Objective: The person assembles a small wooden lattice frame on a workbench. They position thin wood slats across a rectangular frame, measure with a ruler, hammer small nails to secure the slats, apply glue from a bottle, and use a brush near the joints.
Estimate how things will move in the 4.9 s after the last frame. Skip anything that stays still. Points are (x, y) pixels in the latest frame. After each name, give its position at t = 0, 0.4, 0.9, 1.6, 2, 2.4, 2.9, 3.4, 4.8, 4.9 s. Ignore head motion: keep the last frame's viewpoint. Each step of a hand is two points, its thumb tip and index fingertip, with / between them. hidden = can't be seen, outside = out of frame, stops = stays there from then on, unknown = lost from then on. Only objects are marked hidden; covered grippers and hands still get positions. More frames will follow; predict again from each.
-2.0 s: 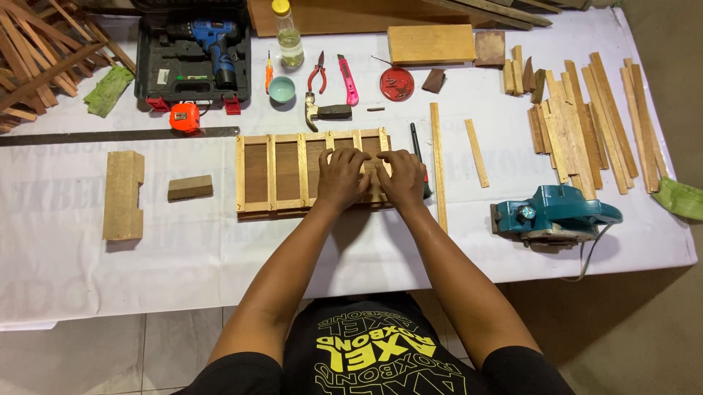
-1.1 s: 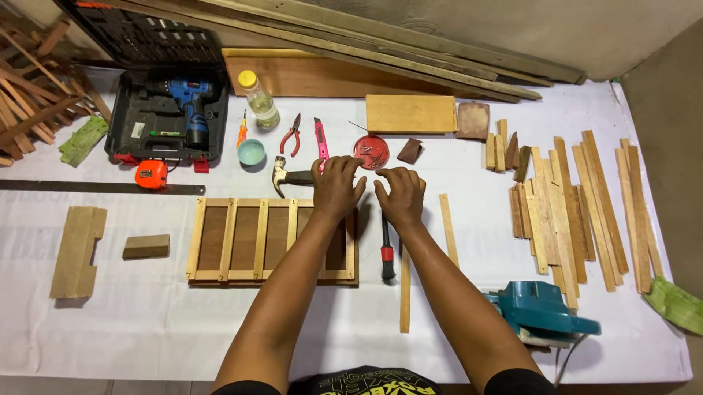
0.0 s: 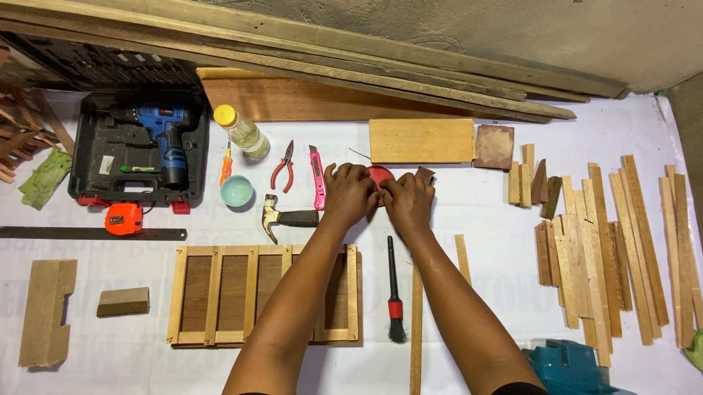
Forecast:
small metal nail: hidden hidden hidden (325, 246) (311, 275) (310, 282) hidden hidden hidden hidden
left hand: (375, 195)/(371, 191) (372, 197)/(368, 190) (374, 192)/(370, 186) (322, 251)/(316, 247) (304, 283)/(298, 268) stops
right hand: (384, 192)/(385, 186) (387, 189)/(388, 186) (385, 193)/(388, 188) (331, 245)/(330, 244) (317, 271)/(320, 271) (313, 284)/(319, 280) (313, 284)/(320, 280) (307, 262)/(313, 257) (302, 261)/(303, 254) (304, 263)/(306, 251)

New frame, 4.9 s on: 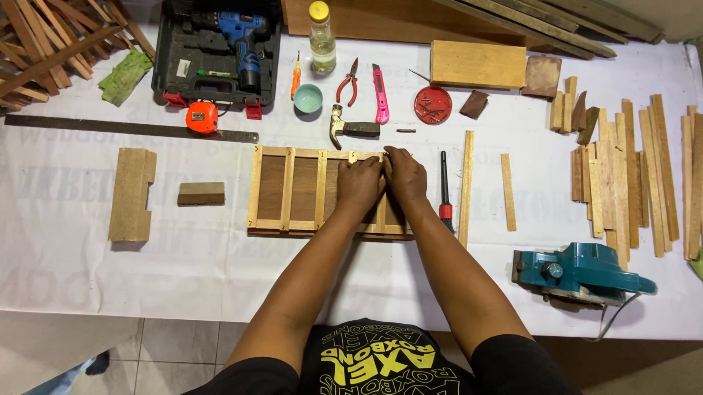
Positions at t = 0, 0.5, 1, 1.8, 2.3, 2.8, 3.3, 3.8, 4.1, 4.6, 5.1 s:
claw hammer with black handle: (353, 128) (353, 128) (353, 128) (353, 128) (340, 120) (342, 125) (352, 125) (384, 162) (391, 169) (395, 142) (398, 139)
left hand: (383, 180)/(379, 169) (386, 184)/(380, 171) (381, 199)/(382, 188) (350, 172)/(348, 159) (341, 124)/(340, 109) (344, 122)/(340, 108) (349, 125)/(347, 109) (388, 176)/(386, 159) (372, 177)/(374, 164) (379, 206)/(378, 174) (379, 209)/(376, 178)
right hand: (385, 158)/(387, 148) (391, 167)/(394, 154) (382, 192)/(388, 181) (357, 177)/(358, 164) (346, 124)/(346, 108) (347, 123)/(345, 114) (354, 129)/(355, 113) (388, 186)/(392, 160) (396, 191)/(401, 170) (394, 166)/(400, 153) (396, 166)/(400, 155)

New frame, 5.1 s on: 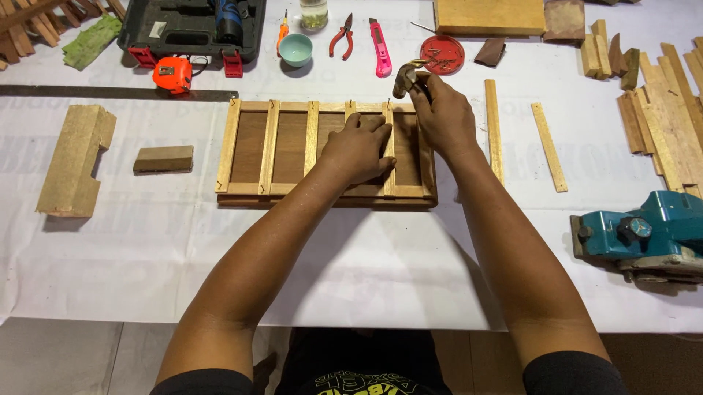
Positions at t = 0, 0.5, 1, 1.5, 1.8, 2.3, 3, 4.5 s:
claw hammer with black handle: (412, 81) (409, 80) (401, 82) (401, 86) (401, 82) (403, 85) (406, 89) (403, 92)
right hand: (413, 90)/(417, 80) (413, 89)/(416, 77) (403, 89)/(407, 77) (404, 97)/(408, 81) (405, 92)/(409, 77) (406, 96)/(412, 82) (407, 99)/(416, 92) (404, 106)/(411, 98)

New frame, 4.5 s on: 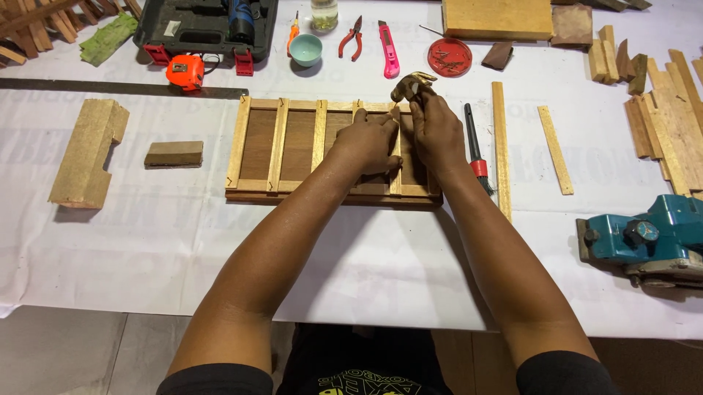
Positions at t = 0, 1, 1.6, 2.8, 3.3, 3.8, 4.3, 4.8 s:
claw hammer with black handle: (412, 90) (409, 93) (426, 69) (362, 65) (349, 66) (365, 62) (377, 72) (377, 72)
left hand: (396, 165)/(391, 124) (396, 166)/(391, 128) (401, 137)/(394, 96) (361, 46)/(352, 46) (345, 44)/(337, 44) (363, 44)/(348, 28) (470, 42)/(463, 34) (485, 40)/(476, 35)
right hand: (413, 104)/(420, 96) (409, 103)/(417, 94) (432, 69)/(438, 48) (375, 47)/(372, 20) (358, 46)/(355, 31) (381, 41)/(381, 25) (491, 49)/(494, 34) (506, 45)/(507, 35)

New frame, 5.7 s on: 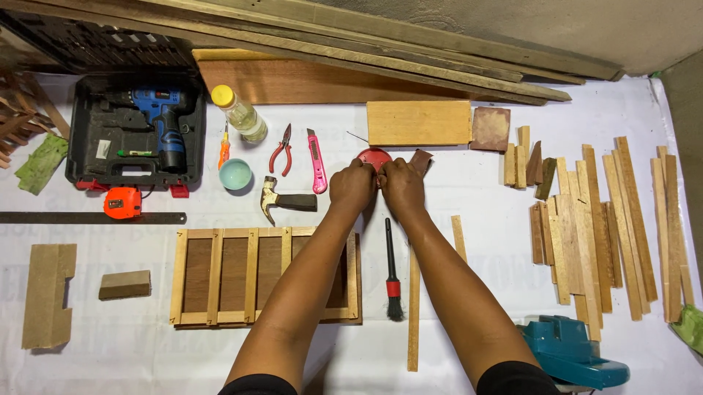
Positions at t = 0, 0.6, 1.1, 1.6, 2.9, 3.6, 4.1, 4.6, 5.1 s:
small metal nail: hidden hidden hidden hidden (343, 222) (323, 266) (326, 281) (326, 299) (325, 298)
left hand: (371, 178)/(368, 176) (366, 177)/(363, 175) (367, 174)/(365, 176) (365, 180)/(364, 175) (336, 242)/(335, 231) (313, 296)/(307, 290) (310, 326)/(308, 314) (311, 327)/(311, 320) (312, 326)/(313, 318)
right hand: (381, 175)/(383, 172) (383, 174)/(386, 171) (381, 174)/(384, 170) (378, 178)/(385, 172) (341, 226)/(342, 222) (320, 277)/(324, 274) (322, 301)/(326, 296) (322, 315)/(326, 311) (322, 314)/(326, 312)

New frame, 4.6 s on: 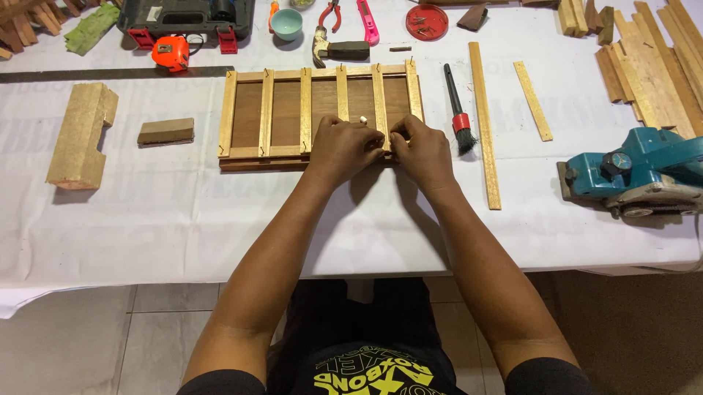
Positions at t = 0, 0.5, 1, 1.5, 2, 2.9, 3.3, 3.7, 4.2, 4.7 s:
claw hammer with black handle: (339, 49) (339, 49) (339, 49) (339, 49) (339, 49) (339, 49) (339, 49) (339, 49) (335, 28) (332, 31)
left hand: (380, 149)/(378, 144) (380, 153)/(379, 146) (380, 154)/(378, 146) (382, 154)/(376, 146) (382, 154)/(375, 146) (380, 151)/(375, 145) (375, 142)/(373, 128) (354, 75)/(350, 60) (330, 21)/(323, 14) (327, 21)/(321, 17)
right hand: (392, 135)/(396, 134) (391, 137)/(395, 137) (390, 136)/(394, 135) (385, 139)/(388, 139) (384, 139)/(386, 138) (383, 141)/(386, 137) (382, 128)/(384, 121) (362, 66)/(364, 53) (340, 20)/(338, 7) (339, 25)/(340, 18)

